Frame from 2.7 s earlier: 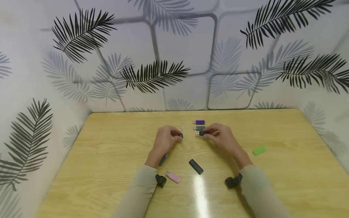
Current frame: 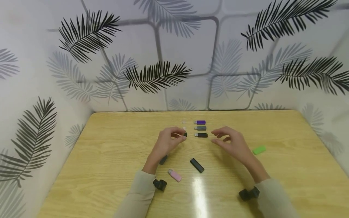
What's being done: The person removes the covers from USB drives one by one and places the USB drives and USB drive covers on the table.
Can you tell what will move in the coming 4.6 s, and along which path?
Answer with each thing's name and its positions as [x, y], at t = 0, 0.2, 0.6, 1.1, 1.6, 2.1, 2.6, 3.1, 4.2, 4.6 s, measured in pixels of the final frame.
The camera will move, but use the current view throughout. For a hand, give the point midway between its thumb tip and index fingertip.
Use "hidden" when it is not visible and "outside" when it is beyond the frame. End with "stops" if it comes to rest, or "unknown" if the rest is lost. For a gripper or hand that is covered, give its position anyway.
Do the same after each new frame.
green USB drive: [259, 150] [259, 150] [259, 150] [259, 150] [259, 149] [259, 149] [257, 150] [250, 154] [231, 151] [221, 147]
green USB cap: [264, 148] [264, 148] [264, 148] hidden hidden hidden hidden hidden [236, 150] [225, 144]
left hand: [186, 133] [188, 134] [194, 136] [201, 136] [208, 139] [219, 142] [230, 145] [236, 148] [225, 147] [216, 146]
right hand: [210, 135] [213, 136] [222, 139] [237, 143] [248, 146] [254, 147] [255, 149] [248, 153] [231, 147] [221, 142]

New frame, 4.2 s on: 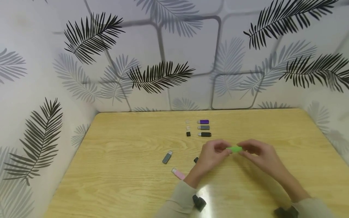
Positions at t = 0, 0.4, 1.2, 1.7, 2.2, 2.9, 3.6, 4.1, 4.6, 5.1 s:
green USB drive: [234, 150] [225, 146] [209, 141] [204, 140] [200, 139] stops
green USB cap: [240, 149] [228, 143] [210, 136] [203, 134] [198, 134] [195, 141] [193, 140] stops
left hand: [228, 146] [219, 145] [206, 138] [201, 137] [199, 137] [195, 139] stops
right hand: [235, 146] [225, 142] [209, 134] [204, 134] [202, 137] [200, 139] stops

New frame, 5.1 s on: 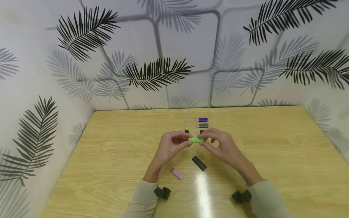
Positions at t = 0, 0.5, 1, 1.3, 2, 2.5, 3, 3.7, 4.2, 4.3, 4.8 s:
green USB drive: [197, 140] [206, 135] [205, 136] [205, 137] [204, 139] stops
green USB cap: [190, 139] [179, 134] [182, 136] [184, 137] [186, 139] stops
left hand: [192, 138] [182, 133] [184, 135] [185, 136] [187, 137] [187, 136] [187, 136] [186, 135] [182, 135] [182, 136] [179, 138]
right hand: [198, 138] [206, 135] [205, 135] [205, 136] [204, 137] [204, 137] [204, 138] [206, 135] [207, 139] [207, 140] [203, 152]

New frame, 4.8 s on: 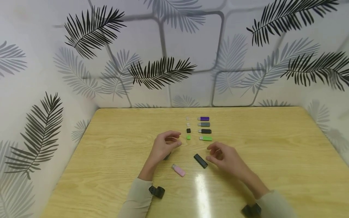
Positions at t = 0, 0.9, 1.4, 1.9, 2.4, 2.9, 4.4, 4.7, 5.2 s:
large black USB drive: [201, 162] [202, 161] [204, 159] [205, 154] [202, 149] [201, 145] [203, 142] [200, 149] [200, 150]
large black USB cap: [196, 156] [196, 158] [197, 156] [198, 152] [194, 148] [192, 144] [194, 141] [190, 149] [191, 149]
left hand: [181, 136] [191, 145] [198, 150] [199, 150] [196, 146] [194, 142] [196, 141] [193, 147] [193, 148]
right hand: [205, 150] [203, 159] [206, 157] [206, 153] [203, 147] [200, 144] [202, 141] [200, 148] [201, 149]

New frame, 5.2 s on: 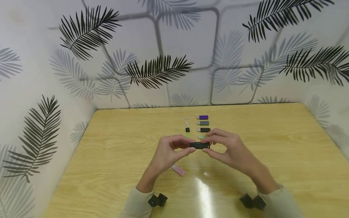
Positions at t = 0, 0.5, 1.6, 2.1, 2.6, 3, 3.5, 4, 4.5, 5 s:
large black USB drive: [201, 145] [220, 130] [218, 133] [214, 134] [211, 137] [210, 139] [209, 141] [208, 144] stops
large black USB cap: [192, 145] [170, 132] [177, 137] [181, 139] [181, 140] [182, 142] [183, 143] [183, 145] [184, 145] [187, 146]
left hand: [193, 144] [172, 131] [179, 135] [183, 137] [184, 138] [184, 140] [185, 141] [184, 143] [186, 143] [189, 143]
right hand: [202, 144] [222, 133] [217, 133] [213, 134] [211, 137] [209, 139] [208, 140] [207, 143] stops

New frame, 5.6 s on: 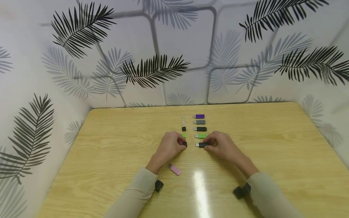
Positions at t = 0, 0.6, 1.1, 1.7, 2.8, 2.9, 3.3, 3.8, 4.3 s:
gray USB drive with clear cap: [164, 156] [164, 156] [164, 156] [164, 152] [168, 152] [169, 152] [173, 151] [181, 151] [188, 148]
left hand: [186, 142] [180, 139] [172, 141] [169, 148] [169, 149] [170, 149] [174, 148] [182, 146] [189, 141]
right hand: [203, 143] [203, 141] [203, 139] [198, 140] [179, 143] [178, 143] [178, 145] [185, 142] [192, 140]

